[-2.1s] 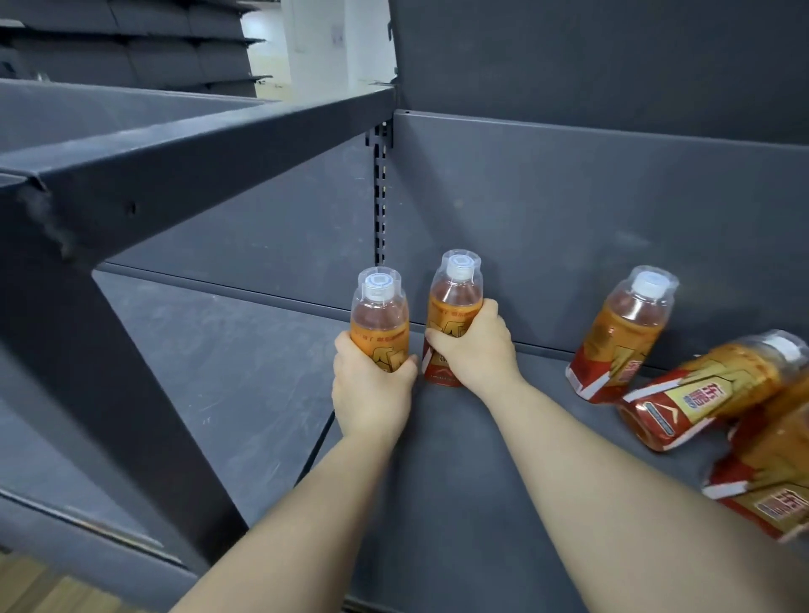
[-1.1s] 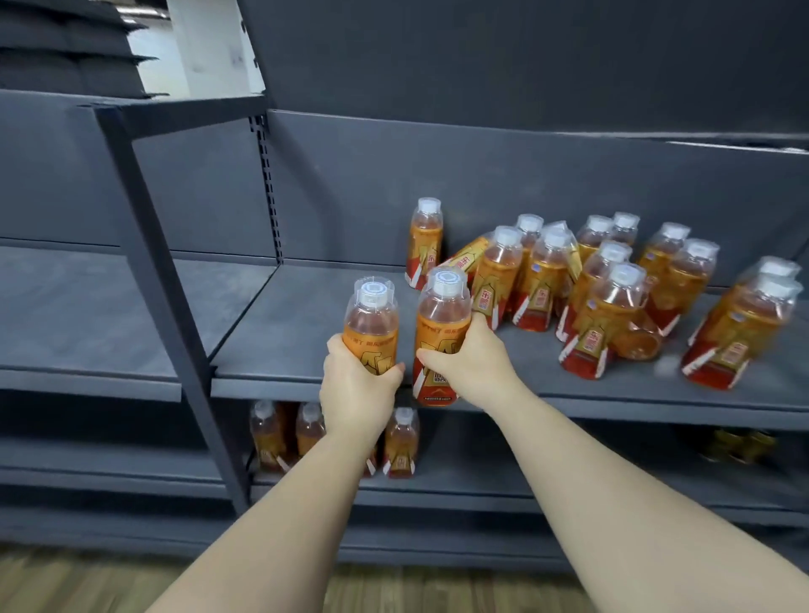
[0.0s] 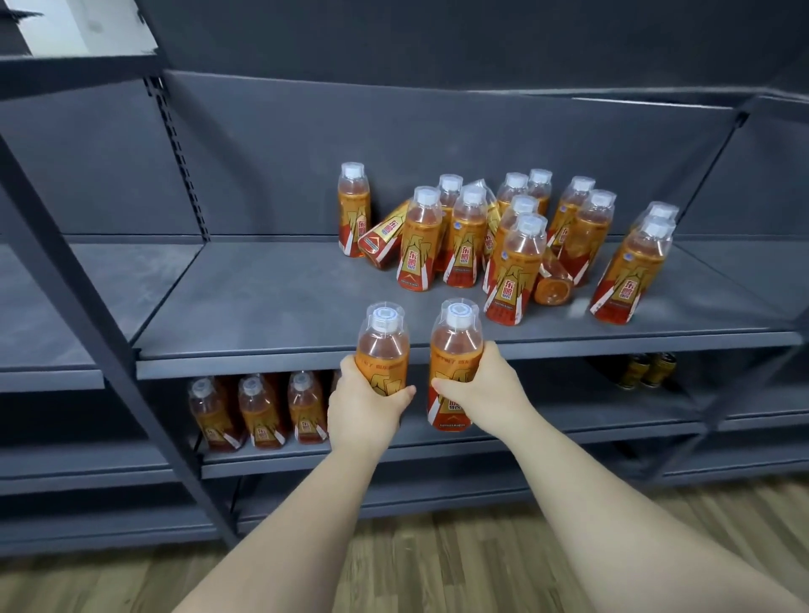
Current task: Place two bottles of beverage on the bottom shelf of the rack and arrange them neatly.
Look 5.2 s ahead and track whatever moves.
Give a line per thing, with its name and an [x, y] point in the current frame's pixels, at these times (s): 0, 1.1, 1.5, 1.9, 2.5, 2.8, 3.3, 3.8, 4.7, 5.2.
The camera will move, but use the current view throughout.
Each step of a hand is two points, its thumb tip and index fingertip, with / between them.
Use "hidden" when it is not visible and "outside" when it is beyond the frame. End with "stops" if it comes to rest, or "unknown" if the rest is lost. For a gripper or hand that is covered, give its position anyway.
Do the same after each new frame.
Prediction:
orange drink bottle with white cap: [383, 364] [421, 420] [419, 405] [397, 384] [394, 376] [387, 362] [381, 341] [379, 324] [377, 314] [377, 314]
orange drink bottle with white cap: [455, 365] [467, 414] [453, 400] [433, 380] [430, 373] [425, 360] [415, 338] [409, 321] [406, 313] [405, 311]
left hand: [412, 380]/[365, 357] [438, 432]/[407, 416] [435, 417]/[409, 403] [412, 391]/[380, 379] [405, 389]/[373, 371] [399, 375]/[366, 358] [390, 353]/[362, 338] [388, 339]/[361, 328] [386, 329]/[359, 317] [386, 331]/[358, 319]
right hand: [431, 380]/[462, 349] [448, 429]/[467, 395] [437, 410]/[454, 390] [420, 386]/[435, 374] [417, 389]/[435, 373] [412, 375]/[430, 360] [403, 353]/[418, 342] [400, 337]/[403, 342] [395, 331]/[413, 319] [394, 331]/[413, 318]

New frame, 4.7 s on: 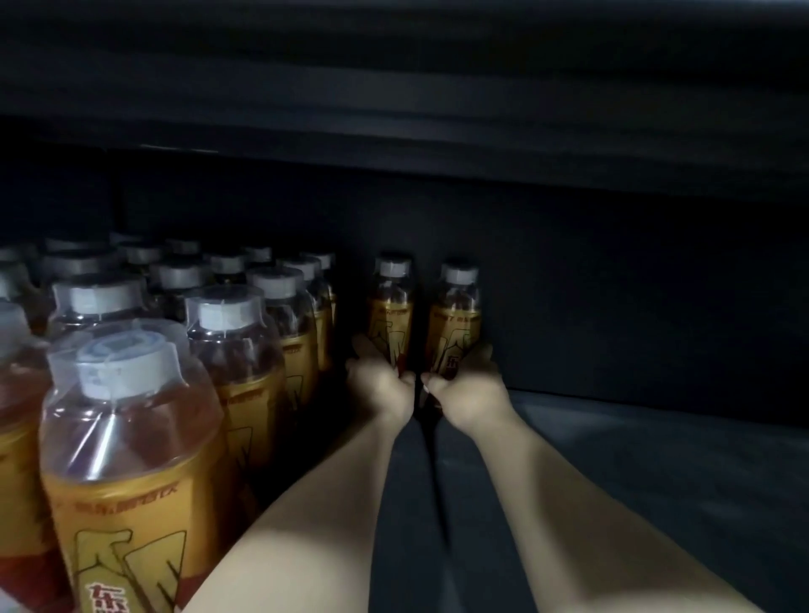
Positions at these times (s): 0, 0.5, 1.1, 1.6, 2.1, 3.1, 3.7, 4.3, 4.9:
left hand: [407, 369]/[356, 336] [407, 371]/[353, 337] [404, 376]/[361, 355] [426, 431]/[388, 383] [468, 492]/[419, 423] unknown
right hand: [424, 372]/[467, 355] [424, 372]/[467, 355] [418, 368]/[454, 373] [453, 418]/[496, 385] [481, 478]/[513, 441] unknown

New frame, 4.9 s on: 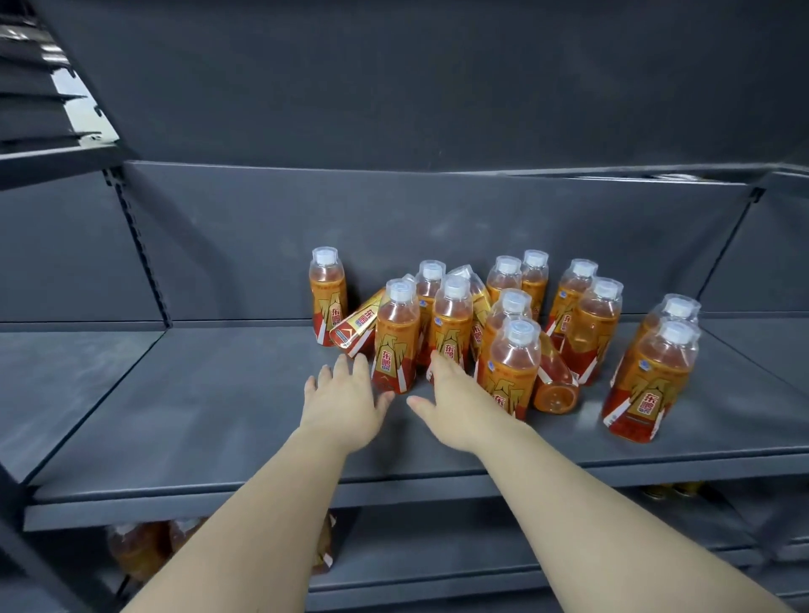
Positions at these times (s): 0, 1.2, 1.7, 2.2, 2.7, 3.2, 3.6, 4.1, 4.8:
orange drink bottle with white cap: [397, 336] [400, 331] [389, 333] [352, 362] [349, 380] [349, 378] [348, 378] [350, 378] [344, 421]
orange drink bottle with white cap: [450, 329] [453, 326] [441, 331] [414, 362] [416, 377] [417, 373] [417, 373] [418, 371] [441, 413]
left hand: [394, 388]/[365, 353] [417, 360]/[382, 327] [404, 362]/[372, 333] [375, 390]/[337, 362] [375, 408]/[329, 375] [374, 411]/[332, 387] [374, 412]/[331, 387] [376, 409]/[330, 384] [382, 449]/[332, 427]
right hand: [409, 392]/[431, 343] [432, 340]/[481, 327] [413, 341]/[456, 338] [394, 374]/[434, 362] [391, 395]/[436, 373] [387, 403]/[435, 373] [391, 403]/[441, 372] [391, 404]/[440, 373] [413, 445]/[458, 412]

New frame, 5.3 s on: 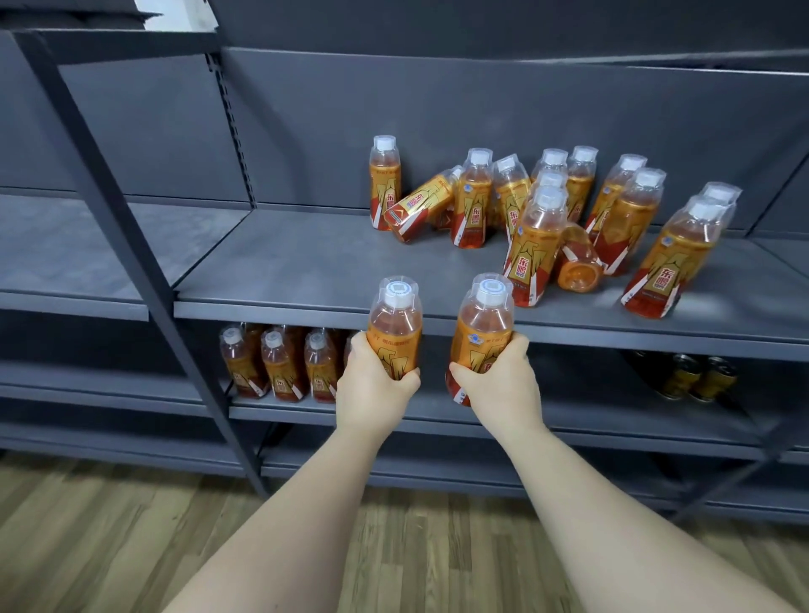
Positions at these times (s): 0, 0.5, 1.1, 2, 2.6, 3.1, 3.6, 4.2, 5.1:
orange drink bottle with white cap: [394, 339] [401, 382] [411, 385] [413, 360] [407, 335] [406, 317] [405, 311] [404, 309] [403, 315]
orange drink bottle with white cap: [480, 339] [470, 382] [453, 383] [462, 360] [443, 336] [436, 317] stops
left hand: [421, 366]/[382, 340] [423, 410]/[391, 382] [426, 406]/[403, 384] [426, 371]/[397, 354] [418, 343]/[392, 329] [415, 328]/[388, 314] [414, 324]/[387, 310] [411, 322]/[386, 309] [416, 332]/[385, 314]
right hand: [452, 360]/[498, 335] [450, 403]/[486, 375] [439, 401]/[464, 382] [448, 370]/[475, 355] [428, 344]/[451, 332] [422, 328]/[442, 320] [419, 325]/[441, 318] [420, 324]/[441, 315] [423, 331]/[444, 322]

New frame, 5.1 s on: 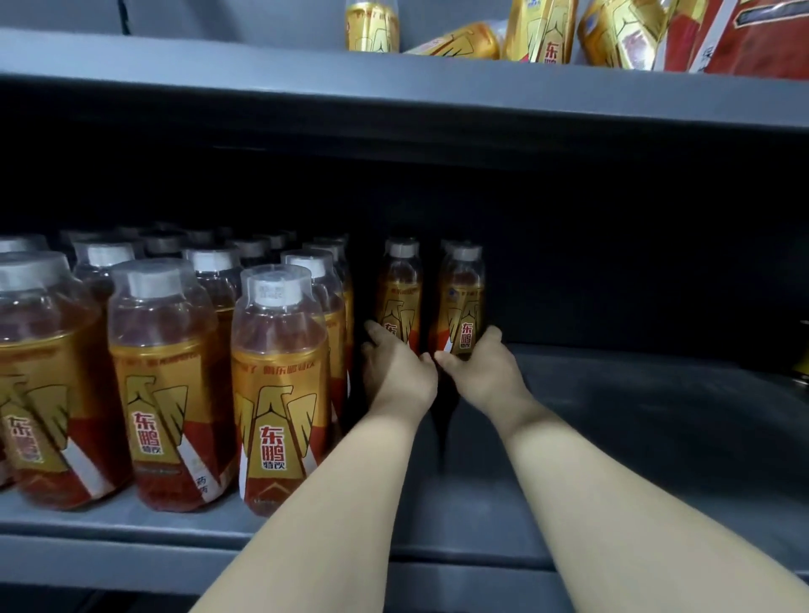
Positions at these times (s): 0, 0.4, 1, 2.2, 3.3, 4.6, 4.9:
orange drink bottle with white cap: [458, 42] [458, 42] [458, 42] [458, 42] [458, 42] [442, 67] [443, 79]
left hand: [423, 352]/[362, 316] [430, 369]/[398, 337] [480, 444]/[444, 389] unknown
right hand: [438, 350]/[476, 337] [450, 363]/[470, 349] [491, 425]/[501, 388] unknown

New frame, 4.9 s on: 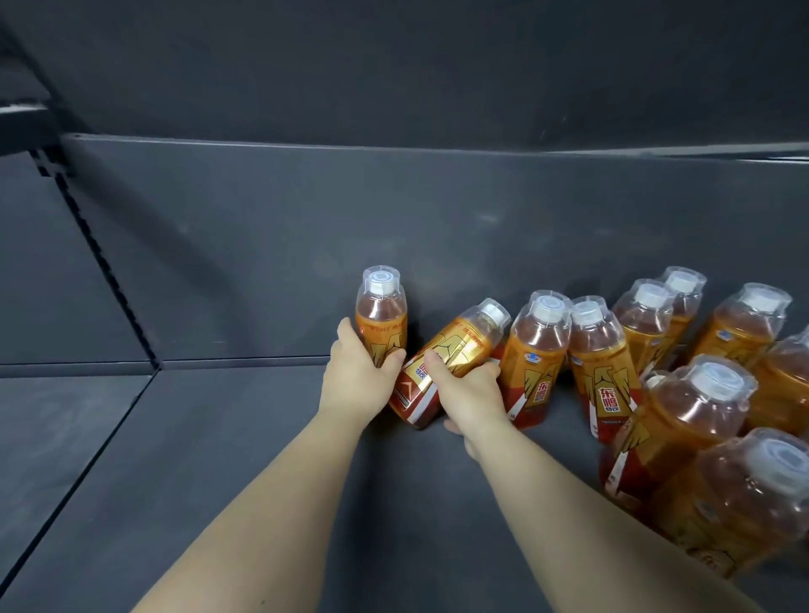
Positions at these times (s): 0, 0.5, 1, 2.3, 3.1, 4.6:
orange drink bottle with white cap: [380, 329] [376, 332] [342, 357] [347, 357] [346, 357] outside
orange drink bottle with white cap: [449, 361] [446, 360] [418, 365] [428, 362] [428, 361] outside
left hand: [402, 347]/[350, 318] [403, 342]/[363, 331] [364, 368]/[325, 345] [382, 370]/[334, 350] [380, 369]/[333, 359] outside
right hand: [425, 350]/[472, 362] [428, 354]/[463, 357] [407, 388]/[432, 342] [392, 383]/[448, 355] [393, 380]/[445, 353] outside

